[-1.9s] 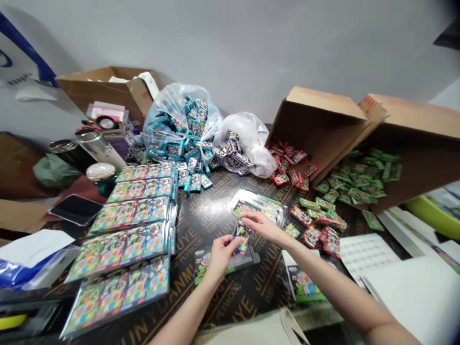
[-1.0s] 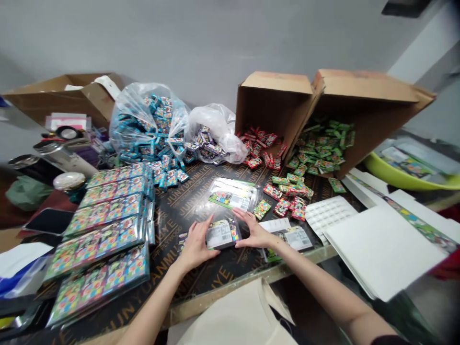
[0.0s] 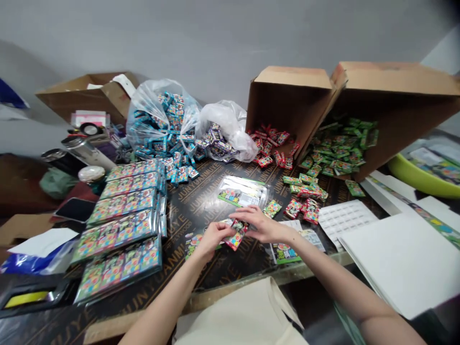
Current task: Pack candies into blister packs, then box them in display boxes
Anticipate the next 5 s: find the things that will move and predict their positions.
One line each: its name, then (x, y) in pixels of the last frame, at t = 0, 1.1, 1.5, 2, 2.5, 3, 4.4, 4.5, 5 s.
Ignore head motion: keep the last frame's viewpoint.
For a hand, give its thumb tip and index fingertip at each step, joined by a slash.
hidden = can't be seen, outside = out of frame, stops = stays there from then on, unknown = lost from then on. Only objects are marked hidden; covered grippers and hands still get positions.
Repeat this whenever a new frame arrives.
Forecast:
clear candy pack with printed card: (208, 241) (216, 231) (213, 235) (202, 245) (204, 243) (211, 237) (236, 250) (236, 251) (243, 251)
green candy packet: (272, 208) (272, 208) (267, 209) (238, 231) (226, 230) (243, 222) hidden hidden hidden
left hand: (236, 230)/(235, 234) (223, 242)/(216, 211) (222, 243)/(218, 216) (238, 232)/(235, 231) (233, 227)/(226, 212) (220, 251)/(218, 216) (230, 221)/(228, 220) (231, 221)/(229, 218) (232, 226)/(231, 227)
right hand: (246, 236)/(233, 215) (241, 233)/(244, 207) (267, 221)/(269, 196) (241, 249)/(239, 208) (240, 254)/(238, 215) (248, 234)/(239, 211) (245, 215)/(242, 215) (244, 215)/(242, 215) (247, 220)/(244, 221)

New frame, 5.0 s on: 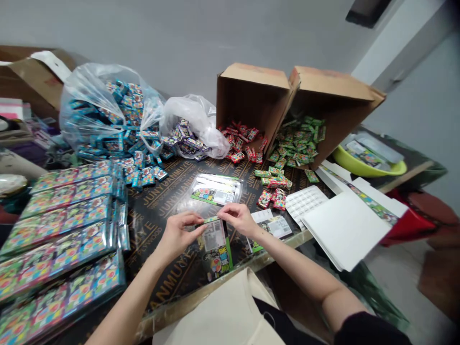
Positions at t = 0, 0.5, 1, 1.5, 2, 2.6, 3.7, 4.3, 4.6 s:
clear candy pack with printed card: (216, 248) (216, 245) (212, 248) (209, 251) (202, 246) (189, 247) (206, 251) (203, 255) (203, 255)
left hand: (205, 225)/(204, 226) (203, 222)/(214, 219) (202, 224)/(207, 225) (205, 226)/(205, 226) (194, 223)/(190, 218) (209, 260)/(218, 242) (202, 225)/(202, 224) (201, 228)/(202, 225) (205, 226)/(200, 229)
right hand: (220, 217)/(217, 218) (254, 212)/(254, 213) (251, 205)/(251, 207) (202, 221)/(210, 218) (242, 198)/(241, 197) (259, 214)/(259, 212) (214, 215)/(215, 204) (202, 221)/(208, 218) (200, 223)/(206, 219)

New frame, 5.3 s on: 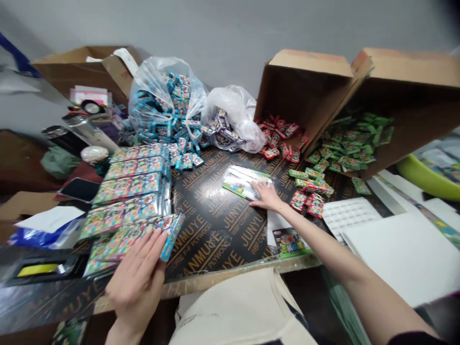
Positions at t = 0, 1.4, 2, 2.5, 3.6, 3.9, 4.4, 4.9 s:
clear candy pack with printed card: (246, 185) (225, 233) (220, 259) (217, 246) (230, 216) (237, 227) (236, 236) (238, 242)
right hand: (253, 203)/(255, 183) (235, 210)/(241, 198) (234, 233)/(223, 210) (229, 238)/(224, 221) (235, 216)/(232, 204) (247, 195)/(239, 194) (245, 206)/(241, 202) (247, 215)/(243, 213)

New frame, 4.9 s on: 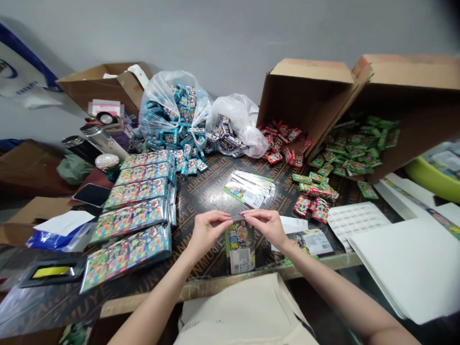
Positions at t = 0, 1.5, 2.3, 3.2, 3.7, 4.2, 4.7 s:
clear candy pack with printed card: (241, 246) (211, 226) (212, 226) (217, 220) stops
blue candy packet: hidden (197, 164) (230, 201) (239, 211) hidden hidden hidden
purple candy packet: hidden hidden hidden hidden hidden (216, 133) (226, 180)
left hand: (232, 224)/(233, 222) (231, 240)/(225, 209) (227, 206)/(230, 207) (225, 230)/(219, 199) (228, 234)/(228, 204) (229, 234)/(229, 208) (230, 216)/(222, 198)
right hand: (249, 219)/(245, 217) (198, 172)/(198, 161) (235, 215)/(230, 187) (244, 224)/(246, 196) (225, 154)/(231, 133) (216, 142)/(217, 130) (230, 182)/(231, 180)

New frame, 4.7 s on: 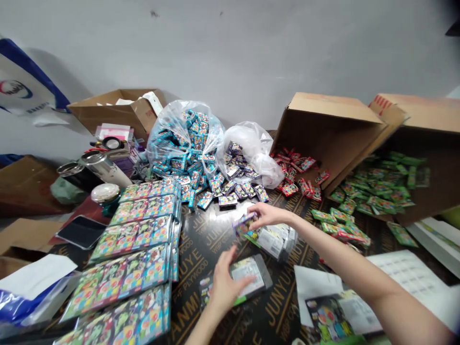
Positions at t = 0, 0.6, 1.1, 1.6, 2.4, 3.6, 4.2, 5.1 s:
clear candy pack with printed card: (234, 284) (239, 291) (251, 300) (241, 293) (242, 319) (239, 293) (249, 313) (247, 299)
purple candy packet: (245, 223) (277, 276) (293, 300) hidden hidden hidden hidden hidden
red candy packet: hidden (340, 260) (340, 260) (345, 258) (286, 298) hidden hidden hidden
green candy packet: hidden (330, 219) (330, 219) (330, 219) (330, 219) (331, 217) (274, 275) (281, 295)
left hand: (252, 276)/(238, 245) (261, 285)/(254, 264) (261, 317)/(260, 268) (254, 308)/(255, 265) (282, 289)/(276, 295) (253, 307)/(256, 268) (271, 278)/(263, 272) (259, 324)/(258, 267)
right hand: (251, 228)/(250, 222) (278, 296)/(272, 257) (296, 336)/(284, 274) (327, 266)/(326, 232) (293, 333)/(288, 273) (328, 225)/(330, 207) (288, 278)/(280, 247) (296, 330)/(278, 271)

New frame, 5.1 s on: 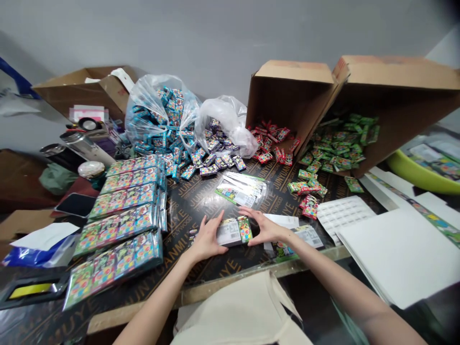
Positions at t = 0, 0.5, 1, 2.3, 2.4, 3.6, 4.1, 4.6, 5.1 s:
clear candy pack with printed card: (218, 234) (233, 241) (233, 244) (235, 243) (234, 243) (231, 247) (223, 239) (210, 240) (227, 243)
small white sticker sheet: (283, 222) (283, 222) (283, 222) (283, 222) (283, 222) (283, 222) (283, 222) (272, 218) (268, 218)
left hand: (227, 249)/(226, 212) (218, 214)/(226, 212) (221, 216)/(220, 212) (229, 217)/(234, 217) (227, 216)/(233, 216) (231, 222)/(227, 225) (216, 220)/(214, 212) (227, 261)/(235, 247) (222, 220)/(220, 216)
right hand: (250, 246)/(240, 212) (236, 201)/(242, 194) (238, 211)/(238, 208) (291, 214)/(289, 216) (290, 216)/(289, 218) (231, 217)/(233, 217) (282, 199)/(282, 197) (293, 216)/(294, 217) (288, 215)/(287, 217)

